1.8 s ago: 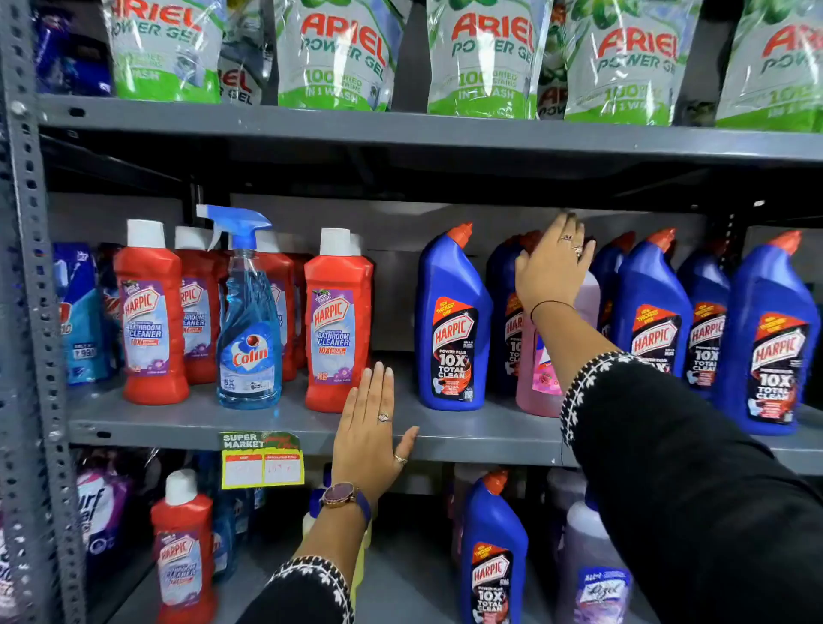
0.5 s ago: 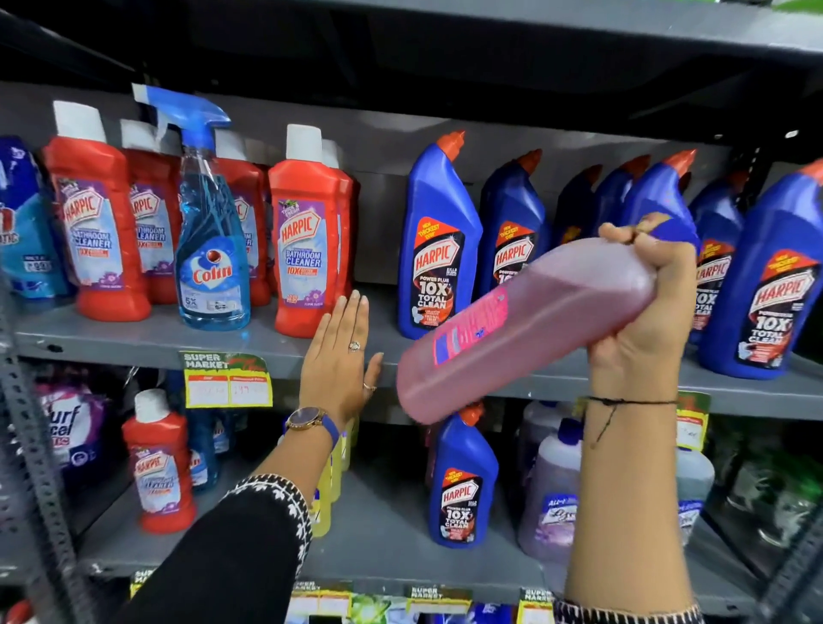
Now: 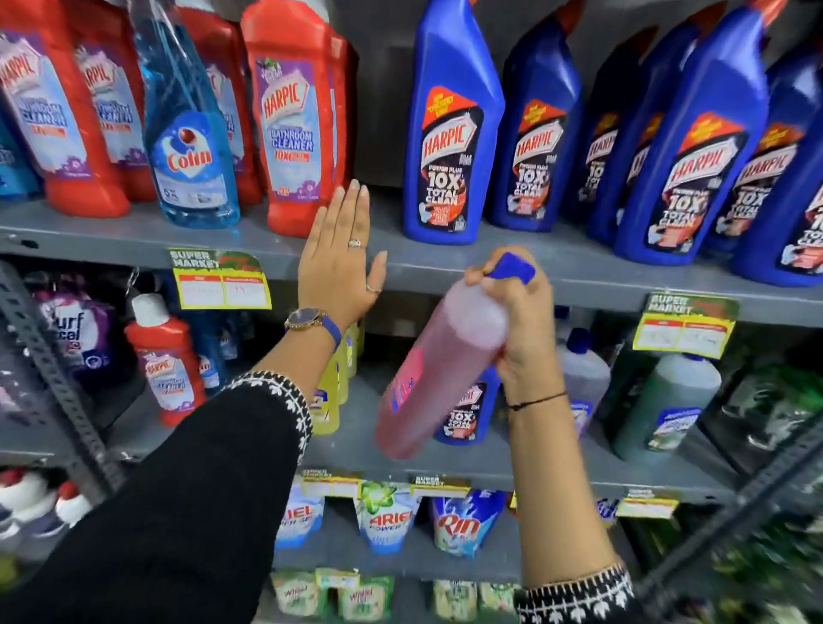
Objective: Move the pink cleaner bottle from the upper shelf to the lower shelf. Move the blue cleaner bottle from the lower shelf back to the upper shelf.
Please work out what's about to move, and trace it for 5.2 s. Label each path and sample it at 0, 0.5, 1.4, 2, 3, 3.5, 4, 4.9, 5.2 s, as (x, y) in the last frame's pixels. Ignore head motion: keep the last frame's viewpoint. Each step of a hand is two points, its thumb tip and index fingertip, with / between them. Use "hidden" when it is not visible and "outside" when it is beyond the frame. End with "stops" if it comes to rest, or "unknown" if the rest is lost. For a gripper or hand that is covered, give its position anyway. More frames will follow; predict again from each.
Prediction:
pink Lizol cleaner bottle: (446, 360) (396, 389) (396, 379) stops
blue Harpic cleaner bottle: (471, 403) (471, 403) (471, 403) (456, 380) (524, 322) (560, 211) (586, 130) (570, 126) (577, 128)
right hand: (477, 288)/(484, 275) (410, 339)/(415, 332) (392, 317)/(423, 312) (460, 319)/(470, 328) (576, 219)/(571, 227) unknown

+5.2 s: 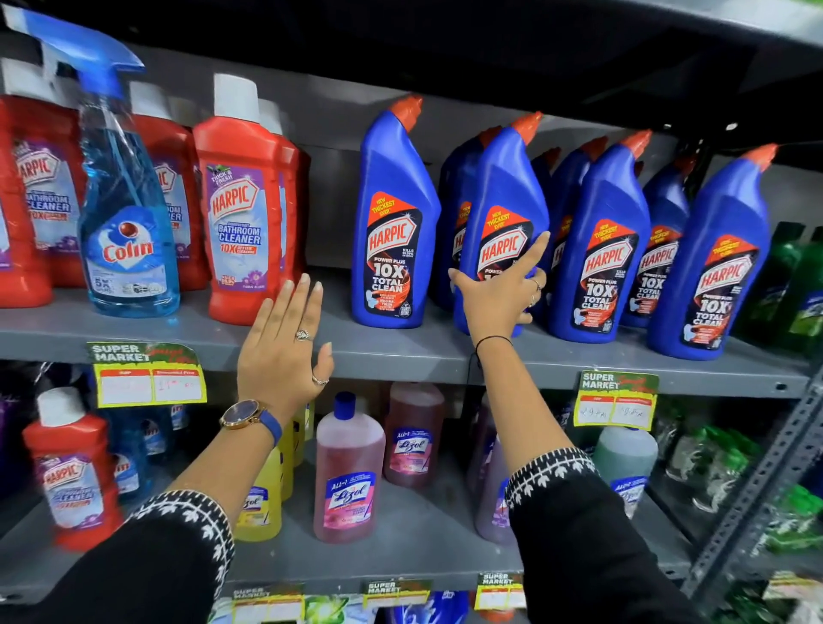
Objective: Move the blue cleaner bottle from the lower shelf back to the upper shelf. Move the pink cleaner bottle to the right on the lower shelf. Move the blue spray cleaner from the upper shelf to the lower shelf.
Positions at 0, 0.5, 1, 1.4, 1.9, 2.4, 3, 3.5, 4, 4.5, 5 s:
pink Lizol cleaner bottle: (347, 472) (347, 472) (347, 472) (341, 465) (351, 466) (417, 463) (417, 460) (428, 465) stops
blue Colin spray bottle: (125, 201) (125, 201) (125, 201) (125, 201) (125, 201) (125, 201) (125, 201) (125, 201) (125, 201) (120, 192) (127, 181)
left hand: (321, 336)/(312, 283) (322, 334)/(311, 282) (320, 337)/(311, 282) (320, 336)/(313, 284) (320, 336)/(314, 284) (320, 335)/(315, 284) (320, 339)/(313, 287) (228, 335)/(214, 272) outside outside outside
right hand: (445, 269)/(547, 236) (459, 266)/(549, 249) (323, 430)/(390, 385) (303, 462)/(371, 414) (324, 459)/(378, 416) (393, 452)/(445, 415) (391, 459)/(446, 416) (331, 522)/(384, 475) outside/(32, 415) (37, 218)/(121, 185) (61, 231)/(161, 217)

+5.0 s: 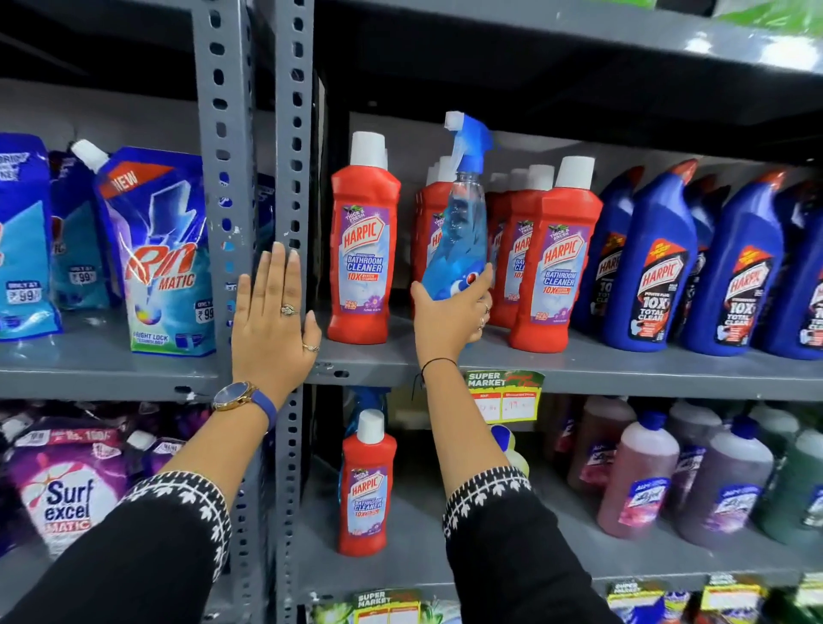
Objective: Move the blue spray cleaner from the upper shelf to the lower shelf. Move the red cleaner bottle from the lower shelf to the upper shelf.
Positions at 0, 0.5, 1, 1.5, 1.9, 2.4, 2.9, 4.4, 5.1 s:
blue Colin spray bottle: (458, 238) (447, 249) (379, 457) (422, 482) (424, 471) (417, 471) (400, 483) stops
red Harpic cleaner bottle: (366, 485) (366, 485) (366, 485) (366, 485) (366, 485) (366, 485) (366, 477) (415, 290) (447, 242)
left hand: (305, 311)/(288, 248) (310, 307)/(288, 247) (309, 309)/(288, 248) (307, 308)/(286, 248) (305, 307)/(285, 249) (303, 306)/(284, 249) (309, 319)/(285, 271) stops
right hand: (416, 281)/(489, 266) (381, 299)/(441, 264) (329, 512)/(380, 435) (390, 521)/(436, 476) (398, 509)/(443, 478) (396, 512)/(455, 483) (326, 482)/(396, 451) (374, 300)/(467, 263) (413, 240)/(484, 215)

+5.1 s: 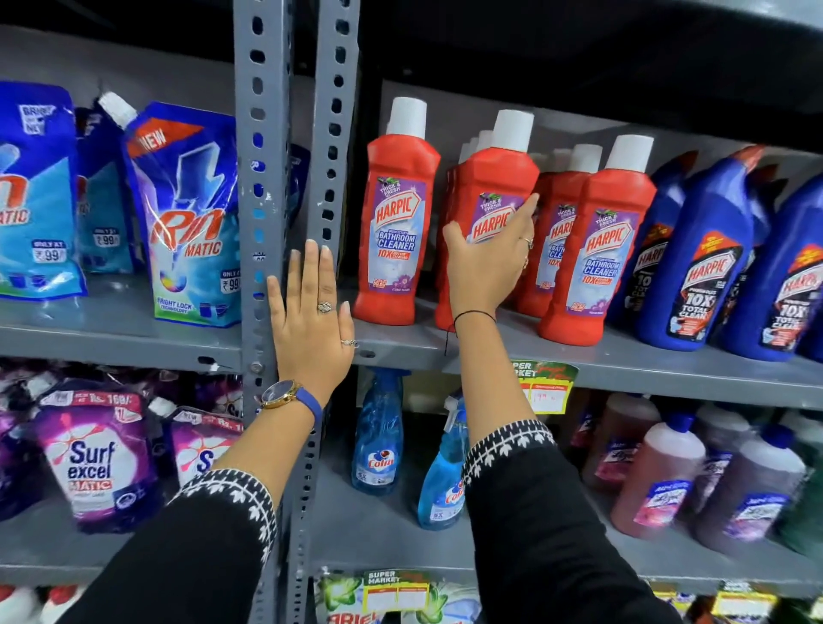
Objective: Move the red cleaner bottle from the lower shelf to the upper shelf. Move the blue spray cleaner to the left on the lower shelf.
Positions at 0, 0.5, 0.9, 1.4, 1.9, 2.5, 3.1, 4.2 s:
blue Colin spray bottle: (446, 470) (446, 470) (446, 470) (446, 470) (446, 470) (435, 465) (366, 467) (369, 467)
right hand: (450, 218)/(528, 195) (433, 289)/(516, 255) (453, 292)/(532, 262) (450, 291)/(532, 263) (415, 434)/(443, 411) (431, 461)/(456, 441) (358, 454)/(393, 439) (354, 464)/(395, 443)

